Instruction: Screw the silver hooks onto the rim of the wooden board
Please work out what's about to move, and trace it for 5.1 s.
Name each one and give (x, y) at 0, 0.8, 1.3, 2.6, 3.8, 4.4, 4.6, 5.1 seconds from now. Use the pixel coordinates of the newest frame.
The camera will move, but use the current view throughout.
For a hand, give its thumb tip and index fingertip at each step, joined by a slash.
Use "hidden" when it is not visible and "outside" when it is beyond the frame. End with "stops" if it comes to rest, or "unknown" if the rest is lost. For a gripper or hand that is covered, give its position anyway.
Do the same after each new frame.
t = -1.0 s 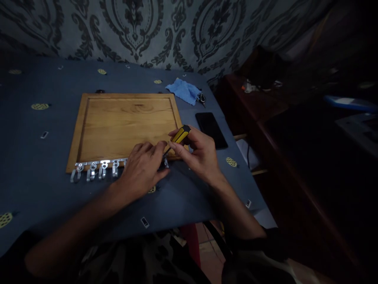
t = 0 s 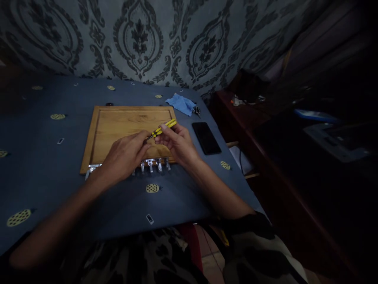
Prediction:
yellow and black screwdriver: (162, 129) (187, 145) (185, 146) stops
left hand: (148, 144)/(151, 137) (168, 169)/(168, 148) (168, 168)/(168, 150) stops
right hand: (159, 124)/(161, 127) (183, 143)/(186, 147) (175, 145)/(186, 149) (172, 148)/(180, 152) (174, 147)/(180, 149) (171, 149)/(178, 148) (172, 152)/(175, 150) (171, 150)/(177, 152)

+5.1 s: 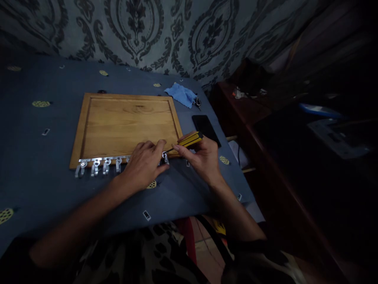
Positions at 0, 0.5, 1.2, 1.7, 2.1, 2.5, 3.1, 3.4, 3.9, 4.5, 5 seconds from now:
yellow and black screwdriver: (185, 142) (197, 138) (191, 136) (189, 139) (186, 140) (184, 141) (185, 140) (196, 138) (189, 126) (195, 139) (189, 141)
left hand: (166, 164)/(164, 146) (166, 165)/(165, 146) (161, 157)/(158, 141) (163, 162)/(162, 145) (162, 162)/(162, 145) (163, 162)/(161, 146) (163, 162)/(161, 145) (163, 164)/(162, 145) (168, 165)/(166, 144) stops
right hand: (171, 144)/(177, 146) (181, 136)/(187, 140) (177, 133)/(183, 135) (176, 137)/(181, 140) (173, 139)/(178, 143) (171, 139)/(181, 148) (172, 139)/(181, 147) (183, 133)/(189, 139) (183, 119)/(184, 124) (185, 135)/(186, 139) (177, 139)/(180, 141)

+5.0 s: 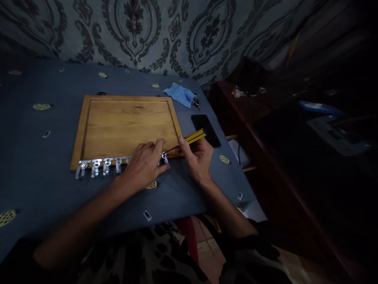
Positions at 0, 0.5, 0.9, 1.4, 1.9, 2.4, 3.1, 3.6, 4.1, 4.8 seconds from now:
yellow and black screwdriver: (188, 140) (186, 140) (197, 138) (182, 131) (123, 116) (121, 110) (107, 109) stops
black smartphone: (206, 128) (206, 128) (206, 128) (206, 128) (208, 129) (204, 126) (169, 134) (106, 142) (116, 143) (123, 152)
left hand: (167, 165)/(165, 147) (167, 165)/(165, 148) (167, 165)/(165, 147) (157, 144)/(159, 145) (107, 117)/(106, 125) (109, 114)/(103, 118) (140, 107)/(145, 109) (57, 91)/(108, 99) (82, 92)/(134, 116) (68, 89)/(119, 110)
right hand: (176, 139)/(179, 141) (175, 138)/(177, 141) (187, 132)/(188, 136) (180, 124)/(170, 131) (208, 134)/(217, 122) (198, 135)/(212, 122) (173, 138)/(169, 121) (129, 128)/(116, 141) (133, 132)/(100, 146) (135, 135)/(106, 149)

